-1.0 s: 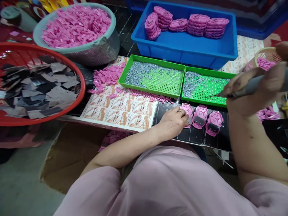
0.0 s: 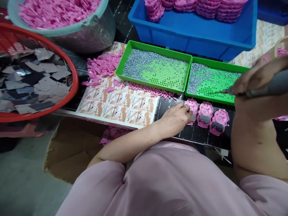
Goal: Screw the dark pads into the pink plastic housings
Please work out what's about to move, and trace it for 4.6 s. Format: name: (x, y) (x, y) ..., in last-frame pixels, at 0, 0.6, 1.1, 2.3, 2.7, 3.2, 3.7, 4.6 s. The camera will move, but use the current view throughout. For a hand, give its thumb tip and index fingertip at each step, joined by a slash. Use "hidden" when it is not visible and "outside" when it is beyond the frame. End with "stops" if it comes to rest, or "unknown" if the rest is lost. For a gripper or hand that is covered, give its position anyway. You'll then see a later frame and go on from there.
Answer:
grey electric screwdriver: (268, 88) (255, 117) (275, 100) (259, 129) (254, 130) (287, 81) (276, 66) (256, 124)
left hand: (189, 119)/(189, 116) (189, 119)/(188, 116) (189, 119)/(187, 117) (189, 119)/(188, 116) (189, 119)/(188, 116) (189, 119)/(188, 116) (193, 123)/(190, 115) (189, 124)/(190, 111)
right hand: outside/(248, 90) (257, 112)/(261, 91) outside (257, 131)/(265, 102) (240, 126)/(243, 108) outside/(271, 69) (251, 59)/(253, 54) (282, 124)/(268, 97)

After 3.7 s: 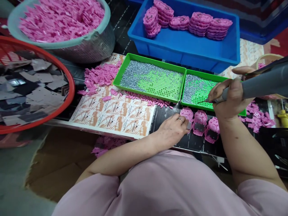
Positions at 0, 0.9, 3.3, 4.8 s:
grey electric screwdriver: (254, 86) (240, 138) (223, 127) hidden
pink housing with grey pad: (186, 119) (186, 119) (186, 119) (164, 130)
pink housing with dark pad: (199, 123) (199, 123) (199, 123) (181, 129)
pink housing with dark pad: (212, 130) (212, 130) (212, 130) (195, 137)
left hand: (189, 131)/(186, 124) (186, 132)/(186, 119) (187, 132)/(190, 123) (187, 150)/(196, 140)
right hand: (235, 79)/(236, 74) (260, 139)/(247, 116) (222, 120)/(217, 102) unknown

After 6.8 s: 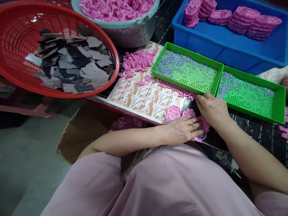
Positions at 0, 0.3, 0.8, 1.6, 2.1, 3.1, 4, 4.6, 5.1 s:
left hand: (197, 139)/(203, 132) (190, 104)/(195, 98) (188, 83)/(188, 82) (183, 130)/(186, 123) (182, 132)/(187, 127) (181, 134)/(187, 127) (182, 133)/(187, 126) (144, 89)/(147, 83) (137, 90)/(138, 84)
right hand: (197, 100)/(197, 100) (198, 100)/(199, 101) (205, 95)/(204, 93) (193, 106)/(192, 108) (187, 106)/(191, 106) (174, 103)/(176, 104) (172, 106)/(175, 104) (151, 78)/(146, 79) unknown

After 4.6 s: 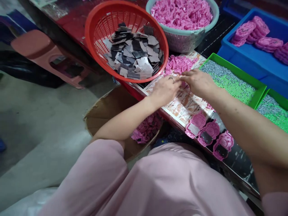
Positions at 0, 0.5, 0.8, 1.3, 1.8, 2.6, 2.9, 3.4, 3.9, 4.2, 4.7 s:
small pink plastic clip: hidden hidden (212, 105) (198, 114) (201, 116) hidden hidden hidden hidden hidden hidden
small pink plastic clip: hidden hidden hidden hidden hidden (227, 126) (224, 131) (224, 126) (219, 125) (215, 123) (213, 122)
small pink plastic clip: hidden hidden hidden hidden hidden hidden hidden hidden (181, 78) (192, 82) (211, 110)
left hand: (179, 89)/(182, 85) (172, 88)/(174, 83) (189, 120)/(193, 117) (194, 136)/(197, 132) (199, 125)/(201, 118) (229, 131)/(228, 128) (217, 134)/(220, 133) (173, 75)/(177, 68) (176, 77)/(176, 77) (189, 84)/(195, 78) (211, 112)/(217, 108)

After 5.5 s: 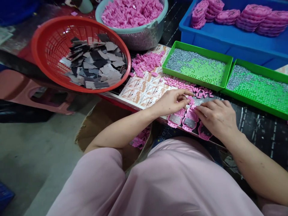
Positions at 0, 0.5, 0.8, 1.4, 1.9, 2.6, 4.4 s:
small pink plastic clip: (189, 99) (216, 105) (209, 114) (207, 114) (208, 114) (208, 112) hidden
left hand: (190, 102)/(194, 97) (208, 109)/(214, 99) (198, 119)/(198, 108) (199, 121)/(197, 108) (196, 118)/(197, 108) (193, 122)/(196, 108) (183, 110)/(184, 99)
right hand: (198, 110)/(200, 108) (221, 114)/(219, 108) (215, 120)/(211, 115) (213, 120)/(210, 116) (208, 120)/(210, 116) (209, 118)/(210, 117) outside

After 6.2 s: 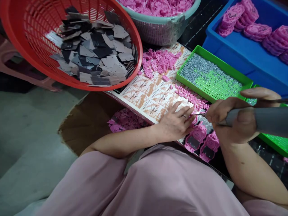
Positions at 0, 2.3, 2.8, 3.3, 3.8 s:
grey electric screwdriver: (256, 119) outside outside outside outside
left hand: (194, 127)/(194, 117) (190, 124)/(194, 115) (207, 106)/(206, 104) (228, 110)/(218, 107) (215, 132)/(202, 127)
right hand: (236, 112)/(222, 123) outside outside unknown

